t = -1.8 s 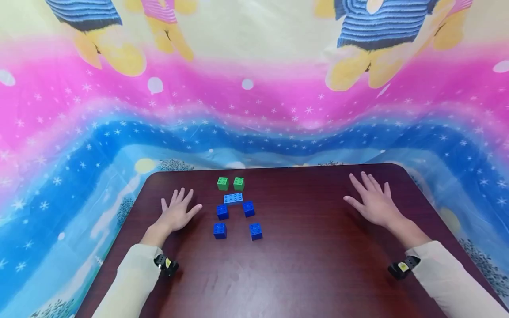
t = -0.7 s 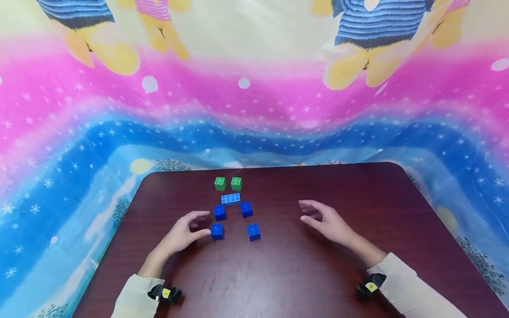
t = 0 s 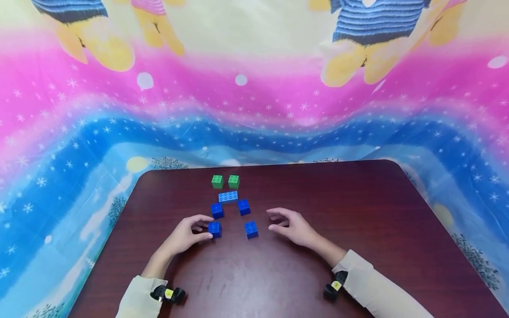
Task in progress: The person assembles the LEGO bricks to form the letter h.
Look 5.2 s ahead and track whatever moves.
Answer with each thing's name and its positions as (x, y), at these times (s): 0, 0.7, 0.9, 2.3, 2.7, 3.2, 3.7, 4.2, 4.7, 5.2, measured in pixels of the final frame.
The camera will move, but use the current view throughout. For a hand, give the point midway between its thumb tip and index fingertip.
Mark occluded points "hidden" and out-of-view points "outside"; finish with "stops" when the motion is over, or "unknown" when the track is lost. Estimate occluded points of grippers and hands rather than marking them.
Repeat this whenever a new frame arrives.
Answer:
dark blue square brick: (215, 230) (217, 232) (219, 233) (235, 234) (237, 228) (246, 221) (259, 216) (272, 215) (281, 218) (285, 219)
dark blue square brick: (251, 230) (251, 230) (251, 229) (280, 228) (287, 227) stops
left hand: (215, 228) (218, 232) (220, 233) (235, 234) (238, 227) (246, 221) (259, 216) (273, 214) (283, 218) (287, 220)
right hand: (270, 220) (253, 226) (250, 227) (280, 228) (288, 227) stops

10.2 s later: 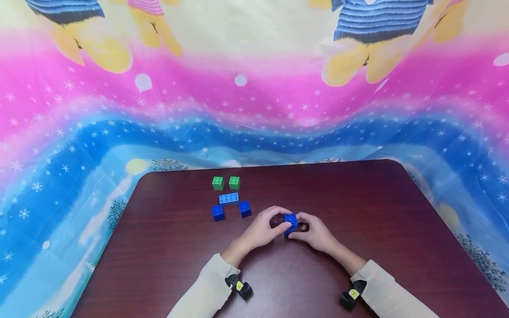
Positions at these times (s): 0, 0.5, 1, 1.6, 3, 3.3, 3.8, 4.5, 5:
dark blue square brick: (290, 221) (290, 221) (292, 221) (300, 220) (313, 221) stops
dark blue square brick: (290, 231) (290, 231) (292, 232) (299, 230) (312, 231) stops
dark blue square brick: (218, 212) (218, 212) (218, 212) (218, 212) (215, 213) (215, 214) (214, 216) (215, 221) (215, 224)
left hand: (294, 219) (281, 219) (266, 223) (240, 224) (217, 210) (219, 212) (217, 215) (216, 222) (217, 225)
right hand: (291, 230) (293, 231) (296, 232) (303, 231) (315, 227) (318, 223) (311, 216) (272, 222) (257, 221)

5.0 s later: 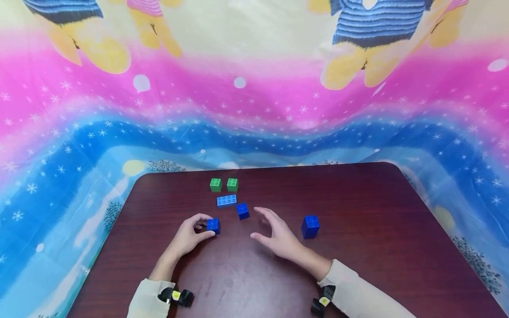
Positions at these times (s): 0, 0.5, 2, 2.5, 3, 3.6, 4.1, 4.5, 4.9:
dark blue square brick: (213, 226) (214, 228) (213, 228) (214, 228) (214, 228) (214, 228) (216, 226) (220, 224) (228, 220)
dark blue square brick: (243, 211) (243, 211) (244, 215) (250, 222) (253, 228) stops
left hand: (215, 227) (216, 229) (216, 229) (216, 229) (216, 229) (216, 228) (217, 227) (221, 224) (230, 220)
right hand: (255, 223) (252, 212) (245, 215) (251, 223) (253, 229) (253, 230) unknown

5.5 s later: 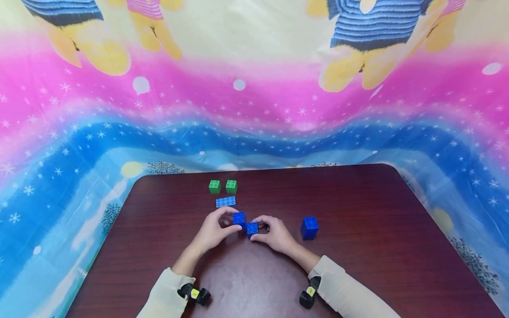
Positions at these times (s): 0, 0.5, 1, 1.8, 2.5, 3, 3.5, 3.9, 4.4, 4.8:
dark blue square brick: (239, 220) (246, 220) (250, 221) (251, 223) stops
left hand: (242, 220) (249, 220) (253, 222) (254, 225) (255, 226) (254, 228) stops
right hand: (252, 232) (253, 231) (253, 231) (253, 232) (253, 233) (253, 233) (254, 231) (258, 229) (268, 234) (276, 241)

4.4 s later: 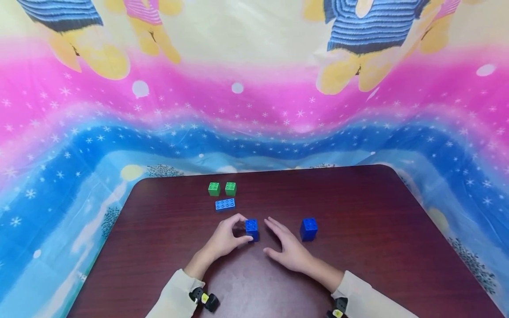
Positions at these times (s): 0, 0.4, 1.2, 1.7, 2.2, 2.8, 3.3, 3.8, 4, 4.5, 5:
dark blue square brick: (309, 226) (309, 226) (309, 226) (309, 226) (308, 226) (304, 224) (300, 224) (296, 223) (294, 223) (291, 222) (290, 221)
dark blue square brick: (308, 236) (308, 236) (308, 236) (308, 236) (305, 235) (302, 234) (299, 234) (294, 233) (294, 232) (290, 231) (289, 231)
dark blue square brick: (251, 227) (251, 228) (253, 230) (256, 231) (258, 230) (264, 229) (266, 227) (268, 225) (270, 225) (272, 224) (273, 222)
dark blue square brick: (254, 237) (254, 238) (255, 238) (257, 240) (260, 240) (266, 238) (268, 237) (271, 236) (271, 235) (274, 233) (275, 233)
left hand: (253, 233) (253, 234) (254, 235) (258, 236) (260, 236) (265, 235) (268, 234) (270, 232) (271, 232) (274, 229) (275, 229)
right hand: (267, 236) (275, 242) (319, 252) (320, 227) (310, 228) (307, 229) (304, 227) (299, 227) (297, 226) (294, 225) (293, 225)

